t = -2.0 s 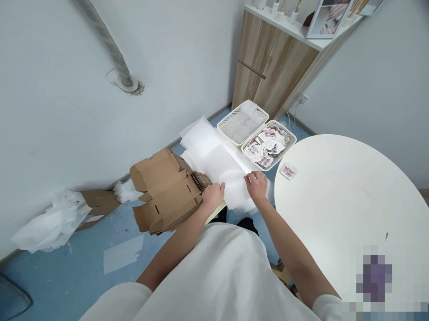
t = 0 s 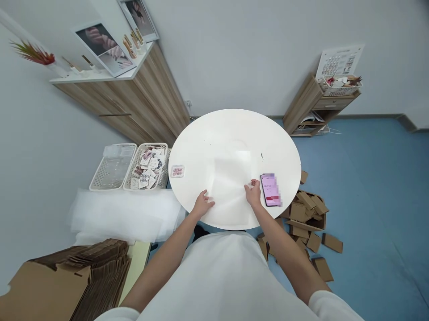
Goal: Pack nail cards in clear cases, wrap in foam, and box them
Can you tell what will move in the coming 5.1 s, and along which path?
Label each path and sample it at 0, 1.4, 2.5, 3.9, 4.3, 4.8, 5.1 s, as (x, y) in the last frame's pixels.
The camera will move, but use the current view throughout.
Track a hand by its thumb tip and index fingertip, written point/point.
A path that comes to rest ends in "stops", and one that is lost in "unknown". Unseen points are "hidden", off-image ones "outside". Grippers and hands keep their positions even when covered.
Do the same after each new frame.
white foam sheet: (229, 180) (227, 181) (209, 176) (231, 184) (227, 191) stops
clear case with nail card: (177, 171) (177, 171) (183, 172) (230, 200) (230, 200) (227, 205) (227, 205)
left hand: (215, 202)/(206, 191) (217, 208)/(212, 194) (181, 183)/(181, 173) (217, 212)/(219, 213) (217, 214)/(219, 217) (225, 215)/(227, 212) (224, 216)/(227, 210)
right hand: (247, 186)/(252, 180) (237, 205)/(238, 192) (190, 183)/(191, 172) (241, 216)/(237, 215) (240, 224)/(239, 217) (241, 205)/(242, 206) (236, 210)/(236, 204)

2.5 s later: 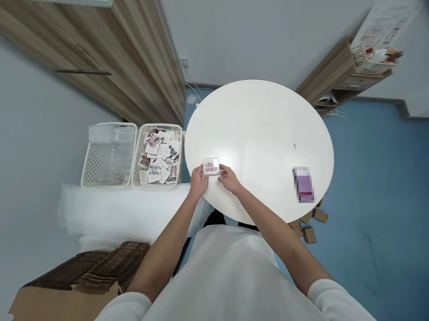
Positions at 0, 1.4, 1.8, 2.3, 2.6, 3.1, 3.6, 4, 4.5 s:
white foam sheet: (243, 171) (265, 180) (264, 188) (262, 187) (263, 186) (263, 189) (265, 189) (265, 185) (261, 182)
clear case with nail card: (211, 166) (275, 202) (275, 202) (271, 207) (272, 208) (271, 209) hidden hidden hidden
left hand: (206, 177)/(204, 165) (252, 210)/(252, 210) (255, 213)/(254, 215) (265, 216)/(265, 211) (258, 213)/(261, 207) (258, 216)/(260, 208) (262, 218)/(264, 208) (261, 205)/(264, 200) (251, 195)/(249, 191)
right hand: (220, 180)/(218, 165) (274, 211)/(269, 211) (275, 221)/(273, 214) (274, 201)/(273, 201) (273, 208)/(271, 202) (266, 215)/(265, 207) (270, 215)/(269, 209) (272, 205)/(269, 199) (270, 190)/(266, 186)

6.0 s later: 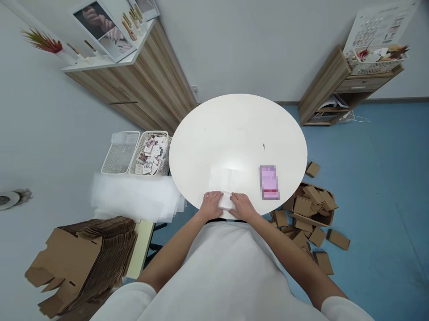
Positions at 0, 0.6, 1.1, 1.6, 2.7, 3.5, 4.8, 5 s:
white foam sheet: (227, 191) (226, 191) (224, 185) (226, 185) (222, 185) (223, 185) (222, 183) (225, 183)
left hand: (221, 210)/(225, 196) (217, 195)/(220, 192) (213, 185)/(214, 181) (224, 200)/(228, 188) (223, 206)/(228, 194) (220, 206)/(228, 197) (214, 188)/(213, 189) (221, 191)/(221, 191)
right hand: (231, 211)/(230, 202) (232, 197)/(233, 195) (236, 185)/(239, 182) (240, 202)/(251, 197) (229, 191)/(231, 187) (229, 199)/(231, 189) (224, 196)/(227, 187) (225, 195)/(227, 186)

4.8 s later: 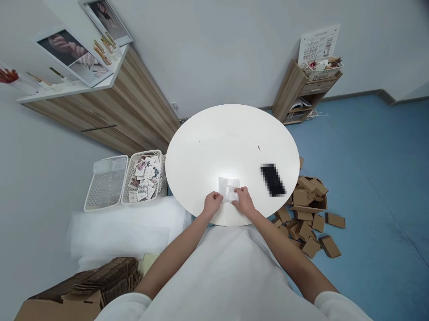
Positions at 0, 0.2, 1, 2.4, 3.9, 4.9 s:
white foam sheet: (229, 190) (232, 189) (233, 189) (233, 193) (277, 191) (211, 187)
left hand: (223, 197)/(221, 198) (231, 197)/(231, 198) (230, 205)/(234, 196) (229, 194)/(224, 188) (276, 197)/(273, 192) (210, 193)/(204, 189)
right hand: (234, 202)/(234, 192) (234, 202)/(234, 192) (238, 194)/(236, 194) (237, 190)/(237, 186) (293, 201)/(292, 191) (222, 192)/(217, 181)

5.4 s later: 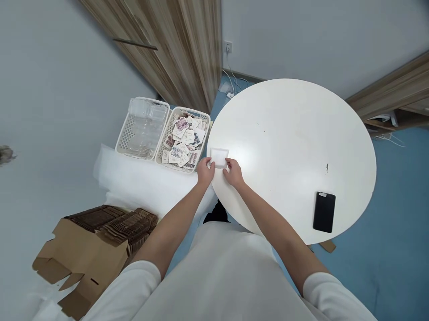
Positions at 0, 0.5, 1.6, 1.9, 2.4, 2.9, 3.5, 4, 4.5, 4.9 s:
flat brown cardboard box blank: (82, 263) (82, 263) (82, 263) (82, 263) (82, 263) (84, 267) (85, 262) (73, 268) (44, 288) (35, 296)
left hand: (213, 163)/(212, 159) (228, 174)/(226, 165) (263, 218)/(264, 212) (229, 226)/(226, 214) (145, 253)/(142, 244) (115, 275)/(113, 269) (105, 274)/(116, 273) (87, 289)/(102, 280) (78, 309)/(87, 296) (69, 320)/outside
right hand: (225, 170)/(225, 159) (241, 181)/(243, 168) (282, 219)/(279, 208) (249, 217)/(242, 204) (172, 241)/(164, 230) (118, 250)/(118, 243) (109, 245)/(115, 237) (120, 253)/(100, 234) (55, 295)/(56, 267) (27, 302)/(50, 283)

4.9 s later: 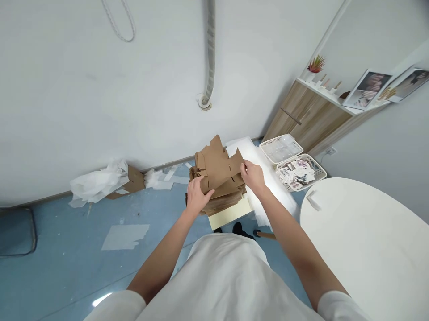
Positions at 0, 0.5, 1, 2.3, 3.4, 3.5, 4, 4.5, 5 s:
flat brown cardboard box blank: (219, 166) (223, 165) (223, 164) (369, 253) (368, 274) (367, 272) (370, 272) (359, 269) (352, 258)
left hand: (212, 190)/(205, 178) (218, 193)/(200, 175) (234, 207)/(227, 193) (329, 234)/(333, 226) (333, 247)/(330, 236) (333, 246)/(330, 234) (332, 274)/(340, 275) (333, 270)/(333, 277) (337, 271)/(336, 277)
right hand: (242, 166)/(241, 167) (250, 166)/(249, 171) (243, 169)/(244, 173) (408, 316)/(400, 308) outside outside (393, 314)/(400, 308) (383, 297)/(382, 286) (376, 285)/(377, 273)

